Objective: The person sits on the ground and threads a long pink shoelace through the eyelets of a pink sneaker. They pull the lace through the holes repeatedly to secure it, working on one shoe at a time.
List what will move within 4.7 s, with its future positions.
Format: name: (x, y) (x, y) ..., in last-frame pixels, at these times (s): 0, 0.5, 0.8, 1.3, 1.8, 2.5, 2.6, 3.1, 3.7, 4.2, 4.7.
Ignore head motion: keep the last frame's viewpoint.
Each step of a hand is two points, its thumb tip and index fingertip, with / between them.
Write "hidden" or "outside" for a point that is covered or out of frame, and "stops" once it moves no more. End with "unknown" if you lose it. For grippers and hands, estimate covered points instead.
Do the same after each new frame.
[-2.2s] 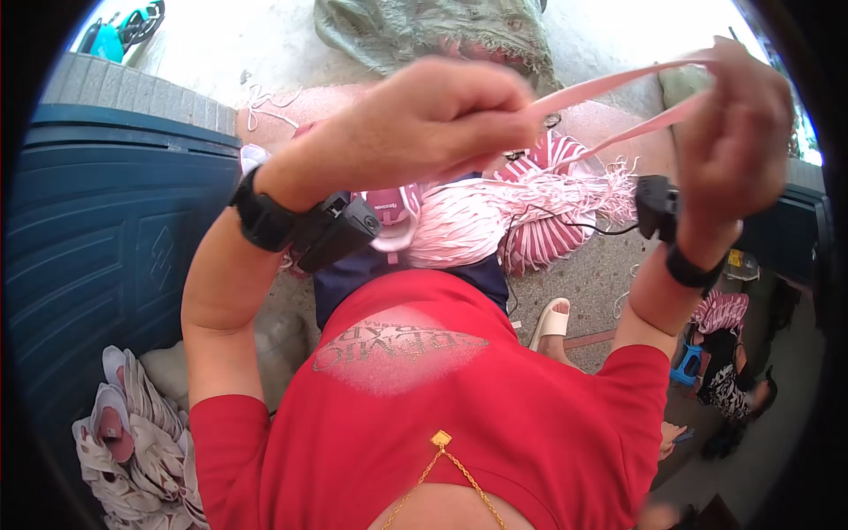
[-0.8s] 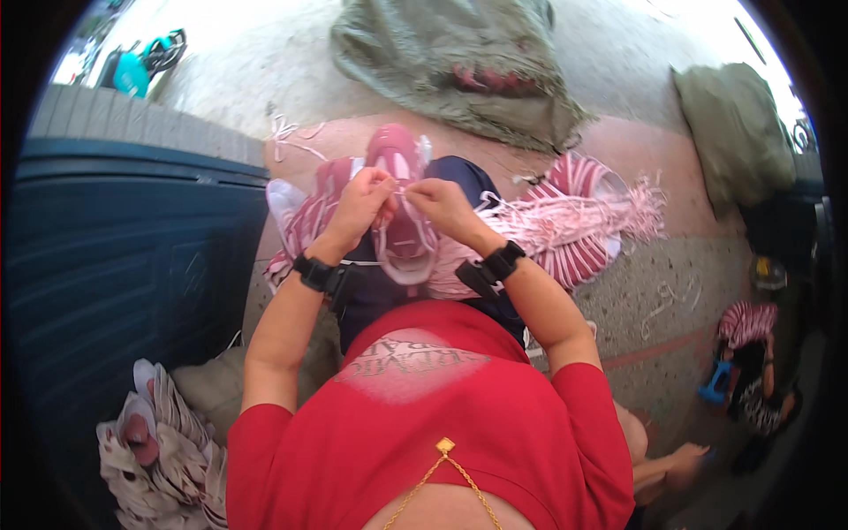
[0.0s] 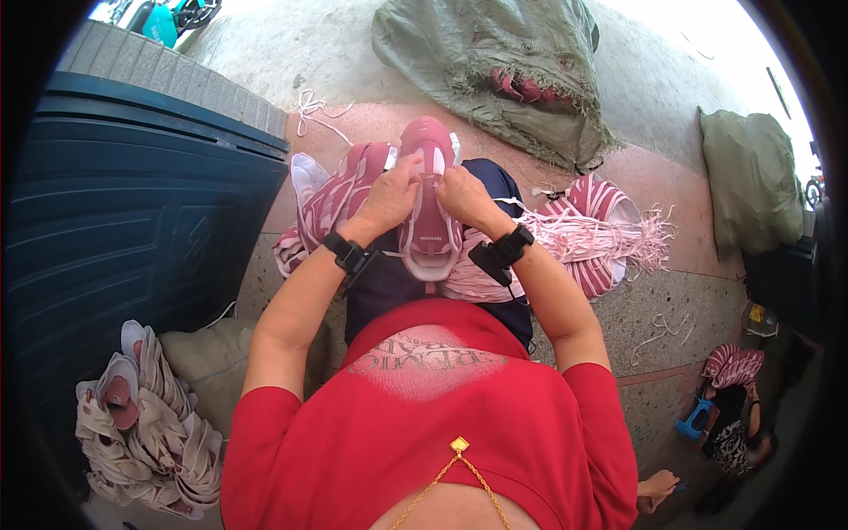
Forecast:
long pink shoelace: (437, 178) (429, 181) (432, 184) (412, 221) (429, 187) (446, 172) (445, 173) (442, 173) (453, 171) (456, 169) (433, 190)
left hand: (414, 182)/(419, 157) (420, 185)/(427, 156) (244, 150)/(246, 151) (48, 359)/(48, 355) (305, 170)/(306, 158) (444, 176)/(445, 180) (443, 178)/(444, 181) (439, 177)/(441, 180) (447, 192)/(434, 188) (443, 188)/(439, 188) (391, 193)/(394, 191)
right hand: (438, 185)/(445, 185) (431, 185)/(429, 177) (503, 183)/(505, 172) (788, 275)/(787, 279) (564, 180)/(558, 173) (456, 179)/(454, 172) (453, 178)/(453, 170) (450, 180)/(452, 173) (456, 196)/(452, 188) (458, 194)/(450, 187) (400, 267)/(397, 260)

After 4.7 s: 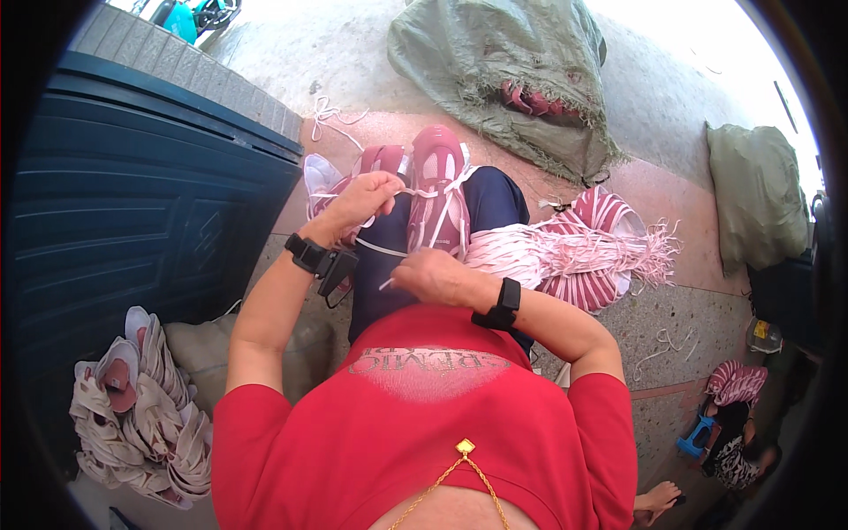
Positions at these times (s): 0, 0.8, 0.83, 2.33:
left hand: (400, 194)/(402, 193) (424, 180)/(413, 185) (426, 180)/(415, 185) (506, 270)/(504, 263)
right hand: (406, 266)/(403, 259) (437, 172)/(445, 178) (436, 172)/(445, 178) (503, 181)/(500, 199)

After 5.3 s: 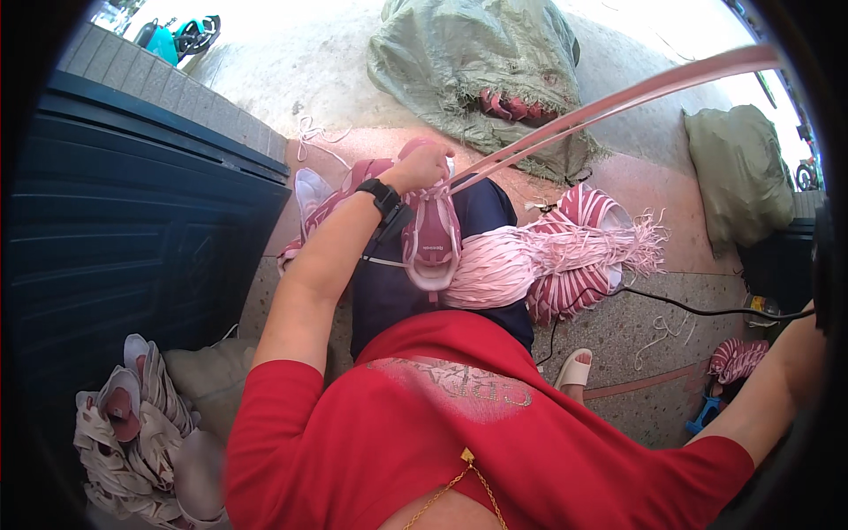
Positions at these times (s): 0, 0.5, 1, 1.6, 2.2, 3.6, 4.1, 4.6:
long pink shoelace: (457, 183) (455, 184) (534, 263) (448, 213) (440, 214) (449, 185) (414, 205) (429, 200)
left hand: (443, 169)/(451, 156) (423, 169)/(427, 164) (481, 293)/(479, 296) (432, 199)/(440, 193) (438, 186)/(432, 183) (430, 161)/(429, 160) (99, 184)/(101, 199) (318, 178)/(321, 169)

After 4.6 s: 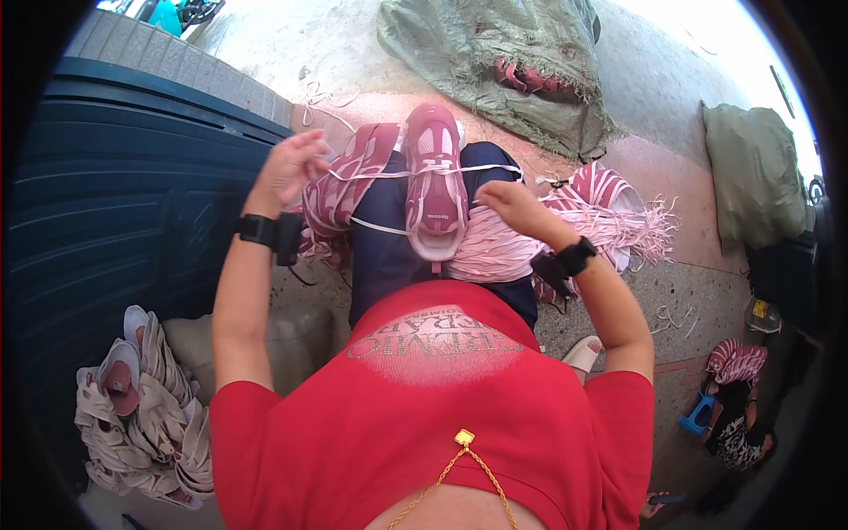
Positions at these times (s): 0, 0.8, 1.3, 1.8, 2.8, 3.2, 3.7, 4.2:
long pink shoelace: (436, 168) (434, 167) (436, 167) (438, 166) (446, 167) (445, 165) (468, 163) (450, 168)
left hand: (319, 143)/(323, 134) (410, 175)/(409, 174) (407, 173)/(401, 175) (419, 172)/(408, 169) (436, 170)/(430, 166) (439, 157)/(433, 153) (462, 154)/(452, 144) (411, 157)/(417, 147)
right hand: (484, 195)/(480, 196) (459, 172)/(454, 165) (458, 171)/(463, 169) (451, 181)/(463, 173) (459, 179)/(455, 172) (454, 185)/(451, 180) (534, 148)/(525, 141) (753, 158)/(750, 159)

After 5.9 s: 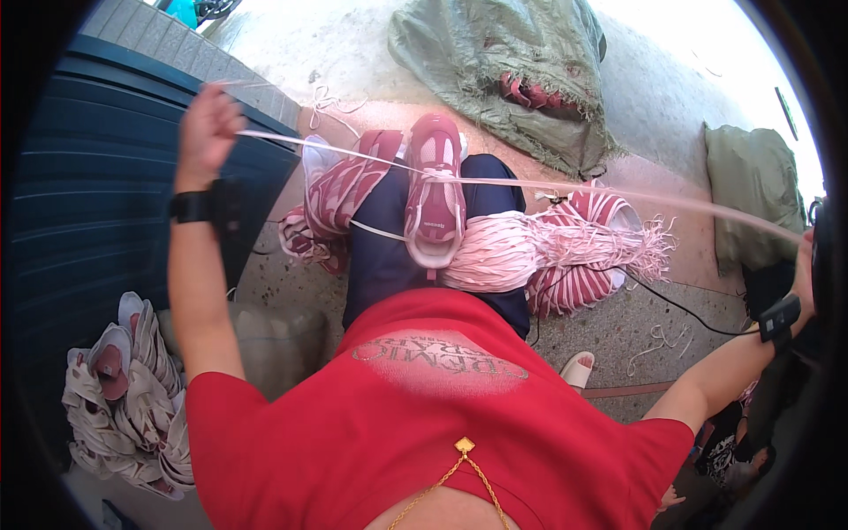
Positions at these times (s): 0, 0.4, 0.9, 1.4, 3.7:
left hand: (213, 89)/(213, 107) (192, 137)/(190, 145) (411, 182)/(412, 190) (404, 184)/(401, 189) (417, 158)/(412, 161)
right hand: (810, 254)/(809, 257) (623, 179)/(615, 177) (468, 186)/(468, 187) (459, 187)/(462, 185) unknown

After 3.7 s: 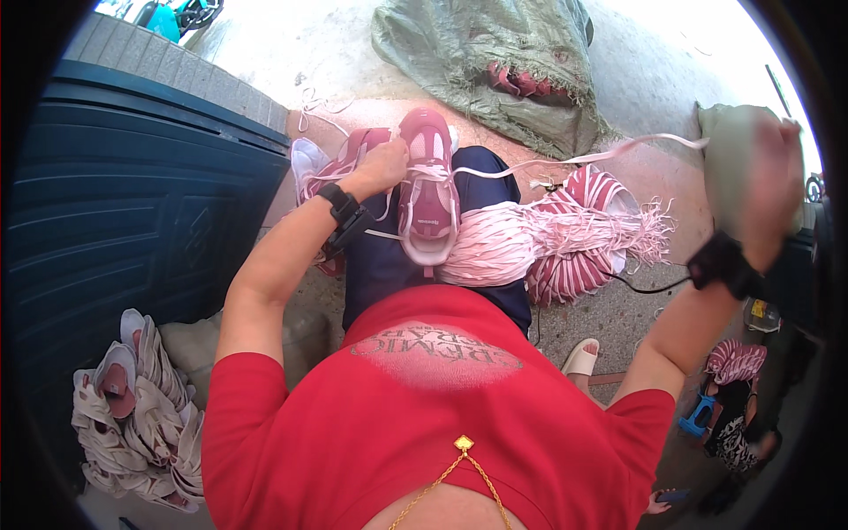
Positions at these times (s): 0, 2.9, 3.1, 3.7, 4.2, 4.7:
left hand: (408, 155)/(403, 158) (388, 164)/(389, 178) (422, 192)/(420, 186) (394, 190)/(394, 197) (410, 188)/(399, 187) (415, 192)/(411, 188)

